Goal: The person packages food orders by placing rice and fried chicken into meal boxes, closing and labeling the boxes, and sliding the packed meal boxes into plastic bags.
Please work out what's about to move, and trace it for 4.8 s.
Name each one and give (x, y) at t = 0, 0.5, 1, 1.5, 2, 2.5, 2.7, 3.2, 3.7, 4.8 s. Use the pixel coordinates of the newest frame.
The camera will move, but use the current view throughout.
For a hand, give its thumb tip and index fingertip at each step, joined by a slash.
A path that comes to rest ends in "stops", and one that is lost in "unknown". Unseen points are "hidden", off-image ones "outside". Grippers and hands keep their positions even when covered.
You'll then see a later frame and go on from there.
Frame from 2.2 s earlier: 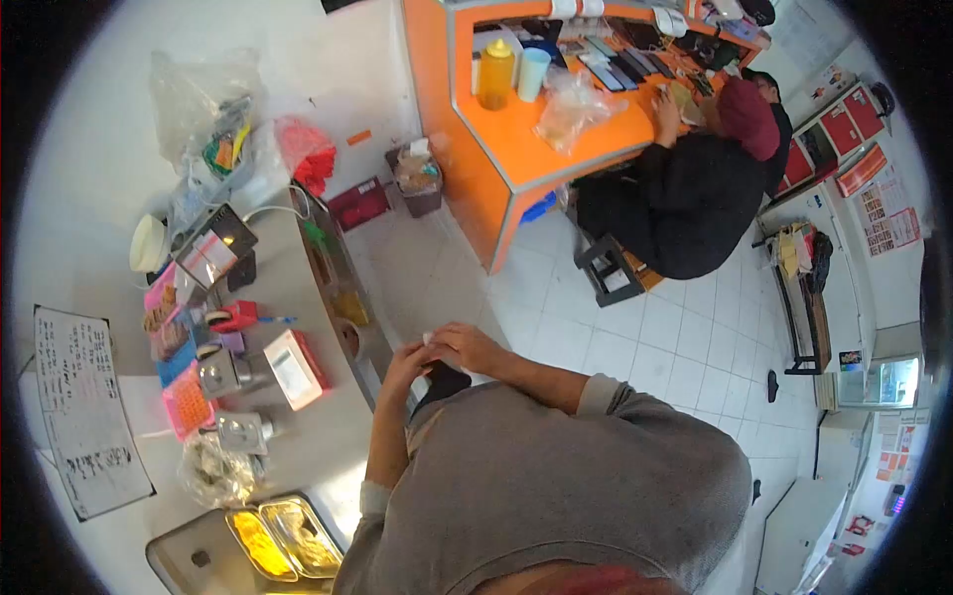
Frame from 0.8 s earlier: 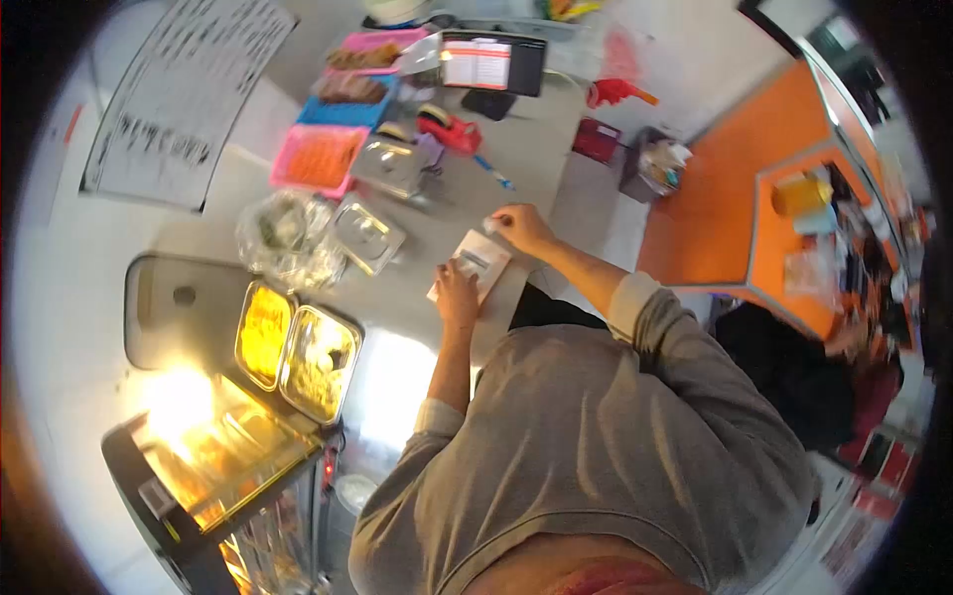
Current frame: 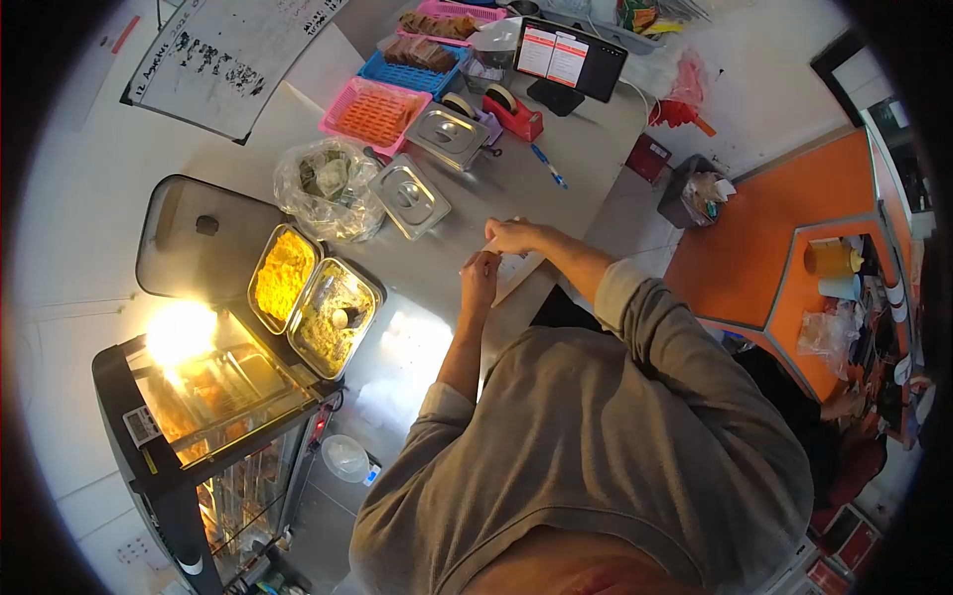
red and white meal box: (509, 271) (512, 260) (516, 243) (495, 253) stops
clear plastic bag: hidden hidden hidden hidden hidden hidden hidden (695, 38) (759, 3) (651, 129)
left hand: (498, 259)/(496, 257) (529, 284)/(509, 236) (547, 199)/(500, 200) (616, 176)/(585, 173) (598, 97)/(585, 96) (704, 80)/(695, 61) (695, 80)/(684, 54) (689, 67)/(668, 57) (728, 34)/(727, 42) (617, 198)/(610, 194)
right hand: (495, 253)/(494, 241) (587, 239)/(605, 213) (696, 93)/(694, 92) (664, 42)/(665, 41) (674, 42)/(676, 40) (668, 41)/(667, 35) (672, 39)/(671, 36) (699, 37)/(702, 33) (806, 9)/(800, 3) (677, 57)/(649, 29)

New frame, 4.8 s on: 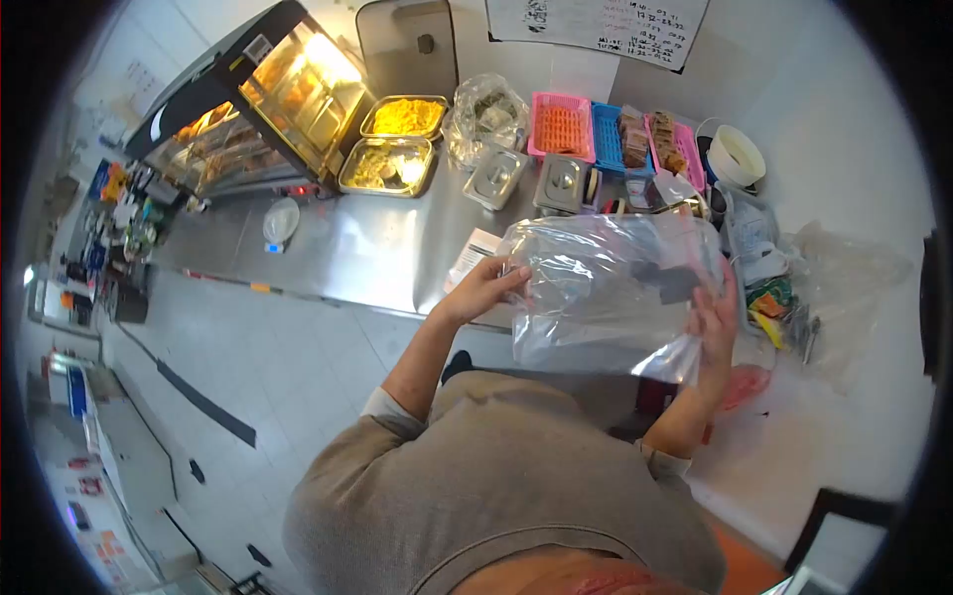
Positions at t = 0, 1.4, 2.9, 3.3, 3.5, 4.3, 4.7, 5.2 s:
red and white meal box: (475, 259) (475, 259) (475, 259) (475, 259) (482, 267) (395, 269) (420, 270) (418, 276)
clear plastic bag: (610, 295) (474, 490) (410, 456) (343, 292) (334, 253) (380, 254) (395, 254) (398, 262)
left hand: (529, 284)/(534, 284) (478, 453)/(487, 457) (391, 417)/(387, 420) (321, 257)/(318, 276) (306, 230)/(323, 238) (364, 220)/(378, 234) (364, 235)/(367, 228) (362, 252)/(362, 262)
right hand: (700, 292)/(716, 262) (443, 540)/(449, 540) (456, 489)/(470, 492) (366, 295)/(380, 283) (440, 264)/(483, 257) (385, 279)/(384, 233) (410, 272)/(409, 240) (440, 256)/(450, 264)

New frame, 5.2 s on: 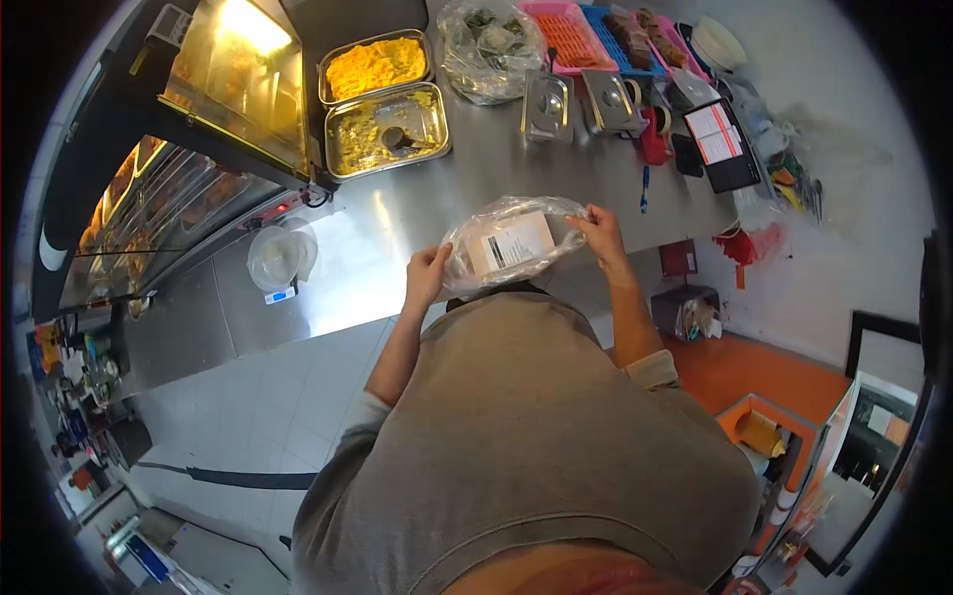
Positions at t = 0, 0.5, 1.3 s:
red and white meal box: (509, 244) (505, 259) (575, 210)
clear plastic bag: (511, 242) (503, 258) (595, 201)
left hand: (447, 249)/(446, 259) (423, 240)/(428, 262) (493, 215)/(481, 197)
right hand: (569, 219)/(585, 226) (573, 245)/(587, 225) (662, 167)/(667, 152)

